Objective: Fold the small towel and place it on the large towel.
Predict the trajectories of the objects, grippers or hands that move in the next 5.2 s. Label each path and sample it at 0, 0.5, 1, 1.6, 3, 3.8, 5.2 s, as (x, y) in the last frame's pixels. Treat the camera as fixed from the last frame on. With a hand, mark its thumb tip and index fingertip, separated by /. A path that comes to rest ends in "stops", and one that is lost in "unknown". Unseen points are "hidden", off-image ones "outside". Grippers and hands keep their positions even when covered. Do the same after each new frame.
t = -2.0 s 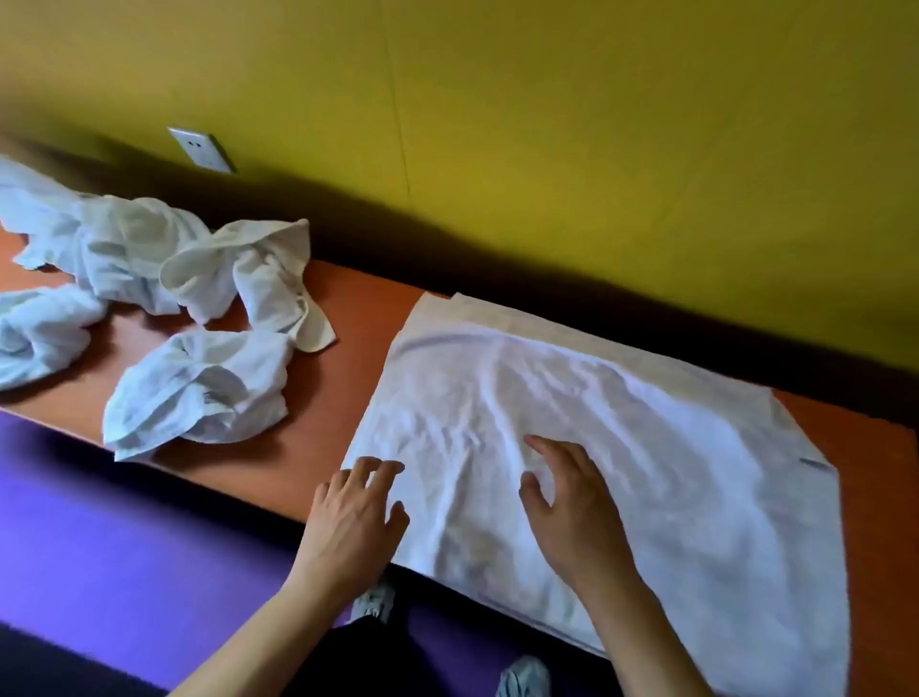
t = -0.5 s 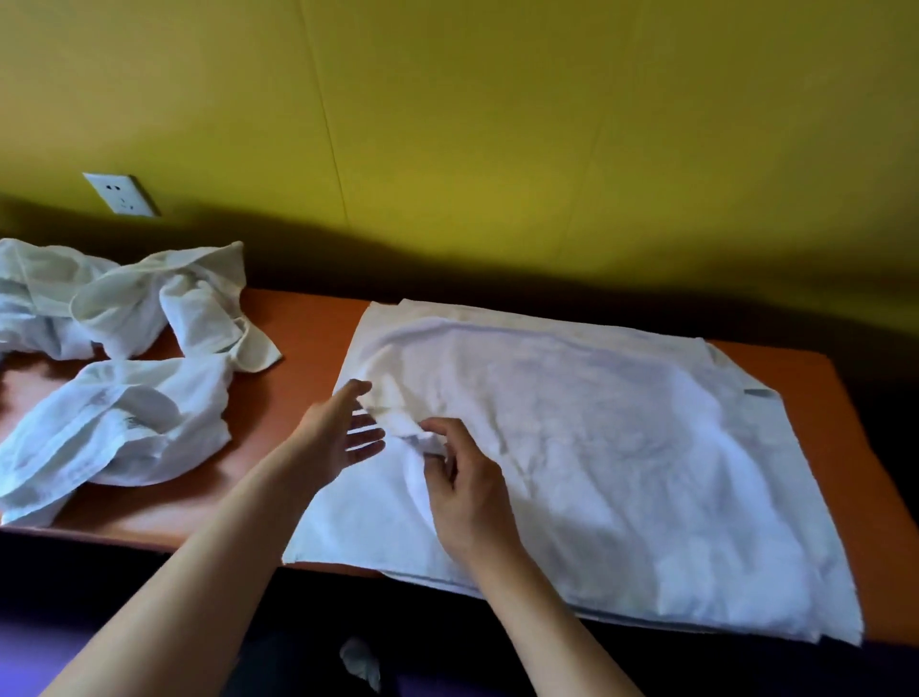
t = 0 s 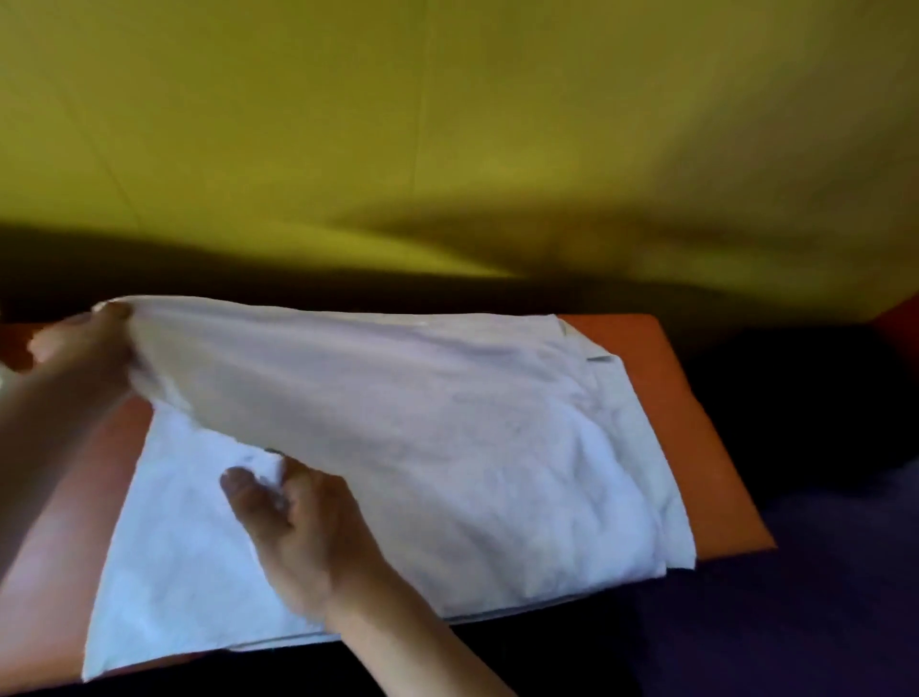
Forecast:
small white towel: (416, 438) (425, 443) (500, 468) (490, 449) (462, 451) (451, 435) (482, 428)
right hand: (218, 476)/(237, 485) (426, 462)/(425, 489) (648, 500)/(638, 497) (603, 542)/(610, 548) (603, 400)/(586, 395) (485, 463)/(478, 451) (516, 442)/(548, 433)

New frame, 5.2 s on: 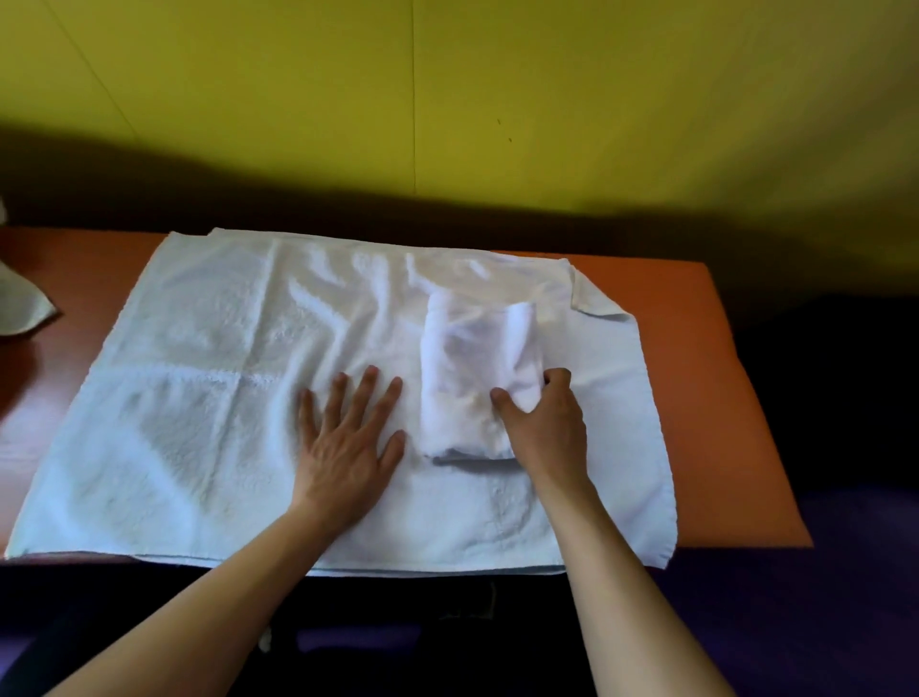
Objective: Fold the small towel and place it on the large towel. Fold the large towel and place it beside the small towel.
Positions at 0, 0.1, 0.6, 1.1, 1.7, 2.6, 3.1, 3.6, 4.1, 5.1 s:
small white towel: (481, 377) (459, 377) (454, 380) (630, 340) (654, 305) (677, 297) stops
large off-white towel: (359, 395) (359, 395) (359, 395) (359, 395) (359, 395) (382, 404) (178, 440) (27, 455) (125, 431) (2, 571)
left hand: (400, 434)/(392, 383) (377, 436)/(370, 384) (416, 340)/(394, 355) (623, 299)/(595, 294) (628, 339)/(625, 301) (563, 516)/(565, 498) (320, 486)/(329, 519) outside outside outside
right hand: (496, 389)/(537, 383) (475, 390)/(515, 381) (489, 373)/(494, 385) (711, 337)/(714, 328) (668, 326)/(679, 304) (610, 275)/(609, 276) (494, 193)/(494, 191) (143, 151)/(156, 152) (127, 308)/(138, 303) (326, 575)/(326, 564)

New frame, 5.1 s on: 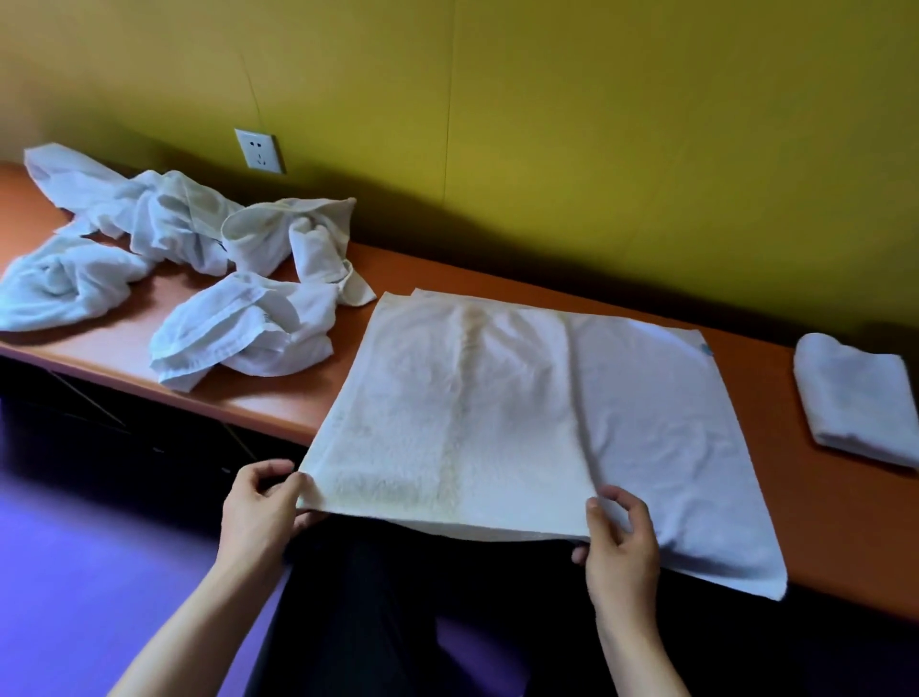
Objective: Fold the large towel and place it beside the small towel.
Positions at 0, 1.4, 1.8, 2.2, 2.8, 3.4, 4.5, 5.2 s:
large off-white towel: (459, 417) (468, 347) (448, 330) (406, 318) (401, 336) (479, 326) outside outside
left hand: (303, 482)/(299, 469) (426, 390)/(426, 363) (392, 382)/(380, 362) (337, 367)/(343, 358) (374, 359)/(357, 359) (443, 344)/(423, 326) (883, 585)/(860, 508) (873, 541)/(873, 503)
right hand: (594, 503)/(597, 494) (561, 365)/(568, 399) (517, 316)/(523, 314) (370, 351)/(381, 339) (437, 334)/(451, 341) (513, 334)/(515, 332) outside outside

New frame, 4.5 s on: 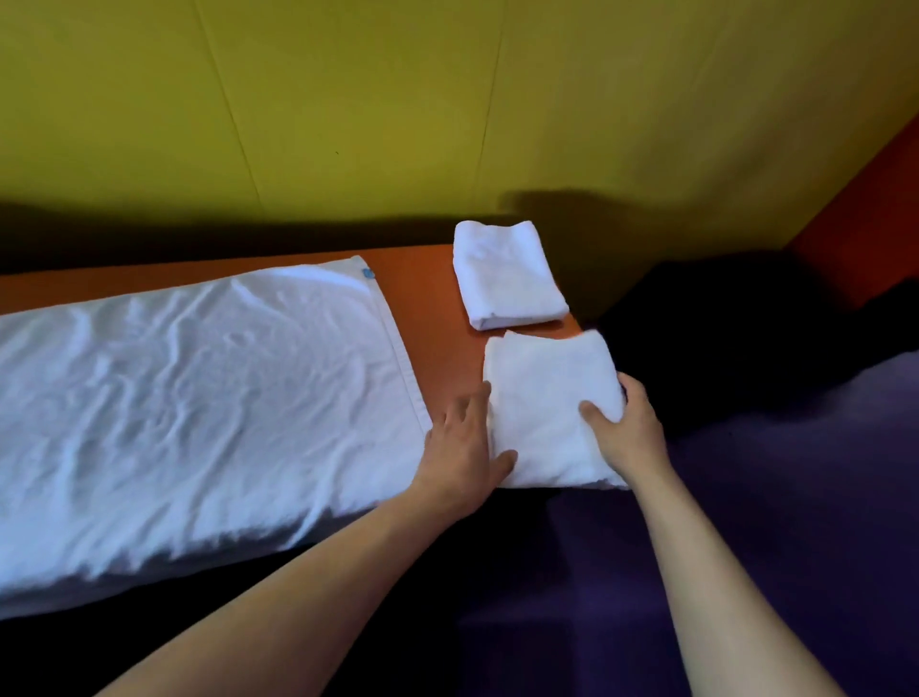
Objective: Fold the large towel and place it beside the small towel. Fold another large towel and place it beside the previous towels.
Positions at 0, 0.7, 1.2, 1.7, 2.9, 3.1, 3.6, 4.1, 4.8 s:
large off-white towel: (550, 410) (535, 367) (555, 378) (568, 375) stops
large white towel with blue tag: (187, 424) (187, 424) (187, 424) (187, 424) (202, 391) (206, 391) (122, 385) (53, 417) (76, 415)
left hand: (515, 450)/(491, 383) (514, 408)/(515, 370) (457, 440)/(450, 404) (202, 431)/(172, 390) (378, 479)/(387, 470) (375, 464)/(367, 454) (126, 435)/(103, 482) outside outside
right hand: (585, 400)/(610, 376) (569, 353)/(584, 328) (549, 373)/(563, 346) (343, 355)/(342, 318) (391, 292)/(403, 288) (413, 280)/(414, 276) (326, 217)/(329, 226) (113, 214)/(94, 216) (181, 446)/(215, 450)

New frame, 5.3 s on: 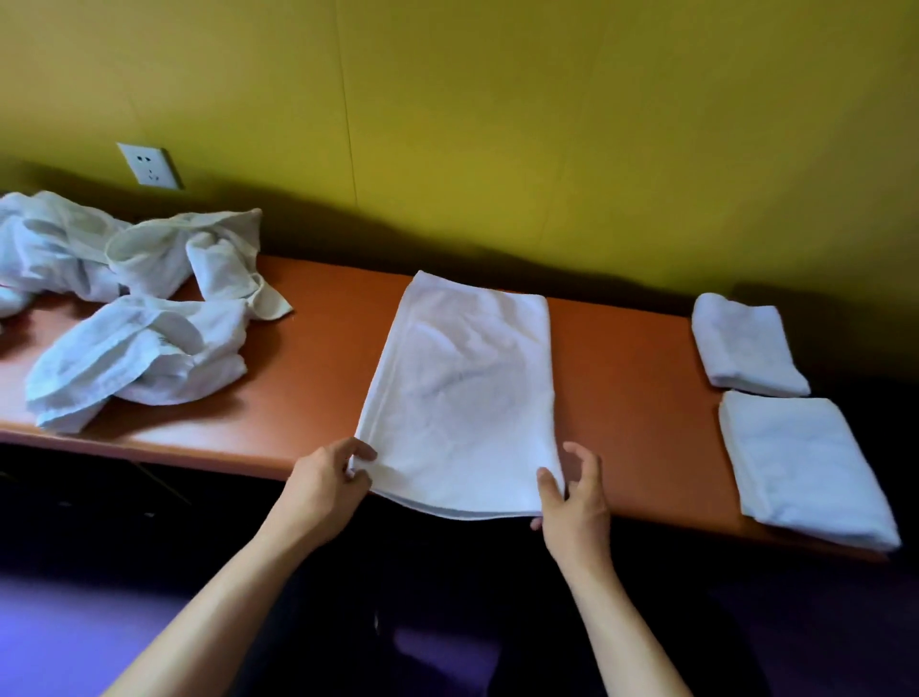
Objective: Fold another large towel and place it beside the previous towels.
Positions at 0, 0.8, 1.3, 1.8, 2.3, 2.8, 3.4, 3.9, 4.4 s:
large white towel with blue tag: (467, 395) (480, 423) (475, 383) (476, 390) (504, 422) (512, 420) (520, 429) (523, 435) (578, 471)
left hand: (358, 480)/(376, 456) (384, 416)/(374, 431) (402, 318)/(392, 318) (454, 443)/(458, 423) (449, 445)/(457, 422) (446, 504)/(456, 473) (468, 391)/(453, 357) (453, 425)/(427, 408) (503, 455)/(497, 459)
right hand: (546, 471)/(561, 451) (605, 420)/(599, 425) (557, 329)/(554, 344) (527, 417)/(523, 400) (497, 529)/(506, 472) (572, 508)/(560, 478) (574, 409)/(584, 401) (579, 443)/(593, 465) (602, 459)/(605, 453)

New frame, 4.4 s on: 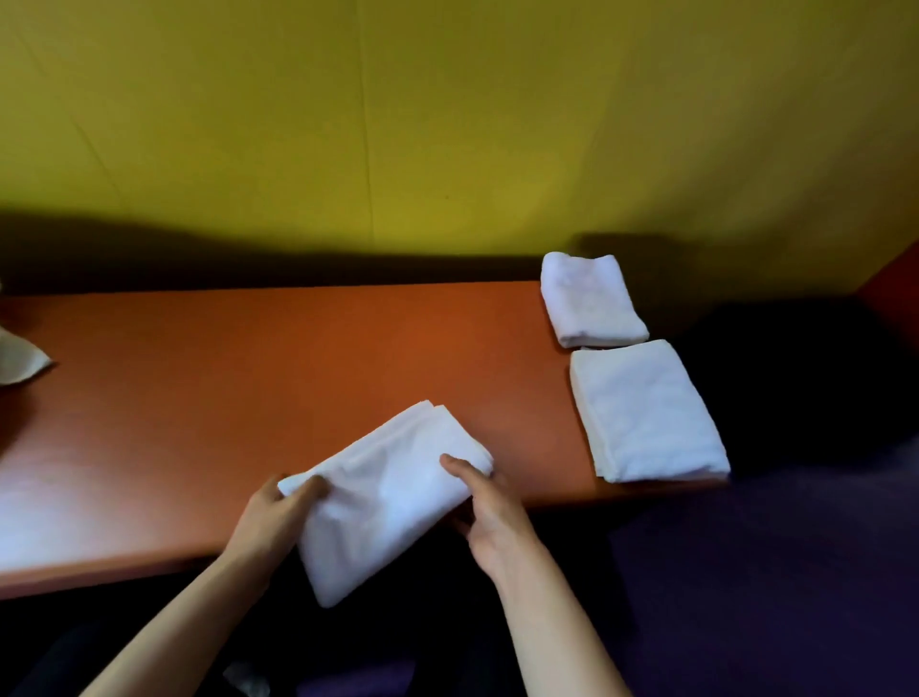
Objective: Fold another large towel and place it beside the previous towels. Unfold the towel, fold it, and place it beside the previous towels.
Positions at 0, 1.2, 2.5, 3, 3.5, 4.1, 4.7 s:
large white towel with blue tag: (382, 496) (652, 402) (666, 400) stops
white hemmed towel: outside outside outside outside outside (43, 481) (191, 459)
left hand: (326, 485)/(325, 489) (658, 453)/(660, 406) (331, 526)/(330, 492) outside outside outside/(11, 486) (13, 354)/(20, 387)
right hand: (433, 463)/(444, 452) (685, 374)/(705, 347) (419, 454)/(407, 416) (121, 468)/(108, 436) (17, 450)/(3, 424) (44, 527)/(71, 467) (149, 333)/(174, 340)

